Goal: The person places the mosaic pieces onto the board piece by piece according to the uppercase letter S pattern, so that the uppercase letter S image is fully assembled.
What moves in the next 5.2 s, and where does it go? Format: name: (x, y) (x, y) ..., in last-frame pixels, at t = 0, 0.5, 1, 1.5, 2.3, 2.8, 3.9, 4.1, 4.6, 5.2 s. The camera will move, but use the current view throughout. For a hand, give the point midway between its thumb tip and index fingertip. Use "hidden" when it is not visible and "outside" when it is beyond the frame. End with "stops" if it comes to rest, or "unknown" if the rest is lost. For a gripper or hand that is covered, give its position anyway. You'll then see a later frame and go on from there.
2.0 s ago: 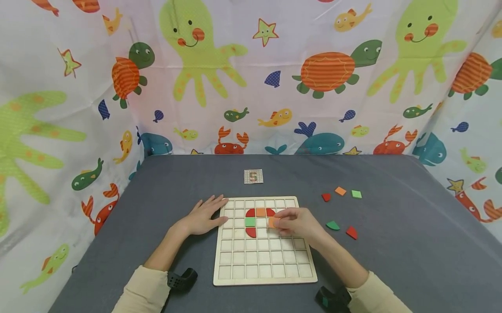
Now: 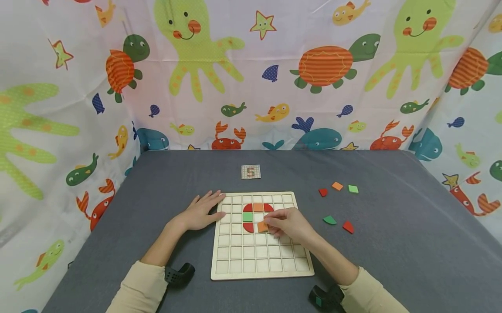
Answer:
right hand: (265, 220) (265, 220) (265, 221) (266, 218) (267, 217) (270, 213) (321, 190) (325, 194) (328, 204) (326, 216)

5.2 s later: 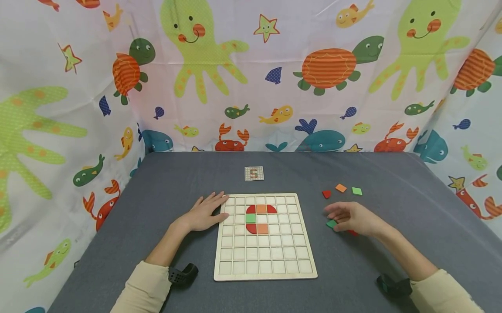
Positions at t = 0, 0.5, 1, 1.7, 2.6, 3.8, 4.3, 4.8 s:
dark green quarter-circle tile: (332, 224) (333, 224) (334, 223) (335, 220) (321, 214) (299, 222) (291, 223) (283, 225)
right hand: (329, 218) (330, 220) (331, 222) (332, 218) (321, 212) (300, 219) (293, 219) (285, 222)

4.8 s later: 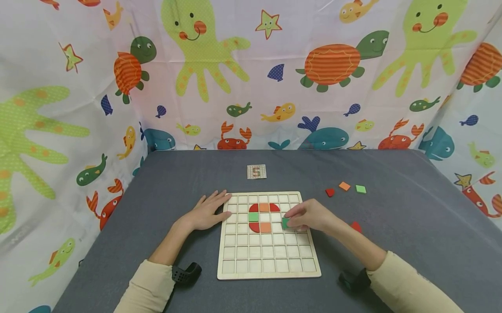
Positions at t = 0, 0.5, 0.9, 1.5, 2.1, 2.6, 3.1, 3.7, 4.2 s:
dark green quarter-circle tile: (286, 223) (280, 225) (278, 226) stops
right hand: (288, 221) (281, 223) (279, 224) (279, 225) (277, 226) (277, 224) (282, 216) (307, 186) (326, 170)

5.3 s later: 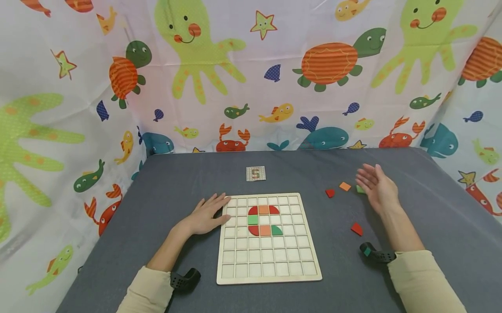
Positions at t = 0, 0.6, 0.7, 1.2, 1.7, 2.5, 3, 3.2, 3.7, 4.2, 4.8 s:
right hand: (369, 164) (365, 173) (363, 176) (362, 181) (359, 183) (355, 187) (355, 188) (355, 188) (357, 188) (358, 192) (357, 185)

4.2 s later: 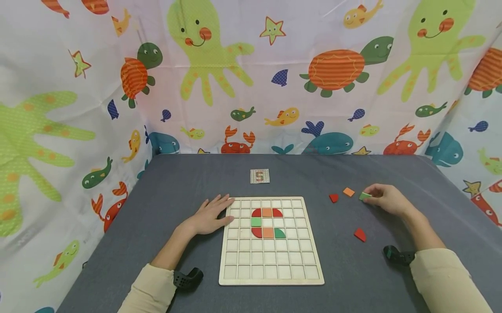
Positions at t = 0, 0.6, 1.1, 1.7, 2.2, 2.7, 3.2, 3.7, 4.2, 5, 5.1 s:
light green square tile: (366, 197) (362, 193) (352, 198) (340, 207) (330, 210) (316, 218) (312, 221) (307, 226) (297, 235) (285, 242) (284, 243)
right hand: (362, 197) (361, 190) (350, 193) (336, 202) (329, 205) (317, 215) (313, 216) (308, 223) (299, 232) (286, 239) (285, 240)

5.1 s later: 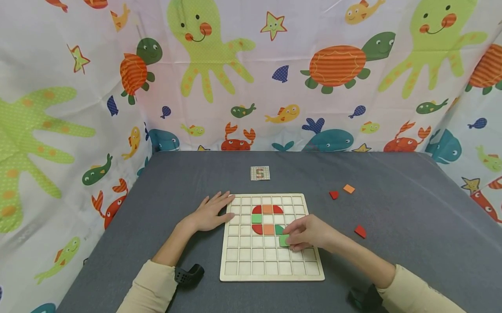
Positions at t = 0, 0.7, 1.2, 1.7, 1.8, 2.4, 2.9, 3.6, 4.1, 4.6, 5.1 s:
right hand: (286, 237) (284, 237) (284, 238) (288, 230) (291, 227) (313, 212) (330, 209) (351, 214) (359, 217) (358, 224) (355, 226)

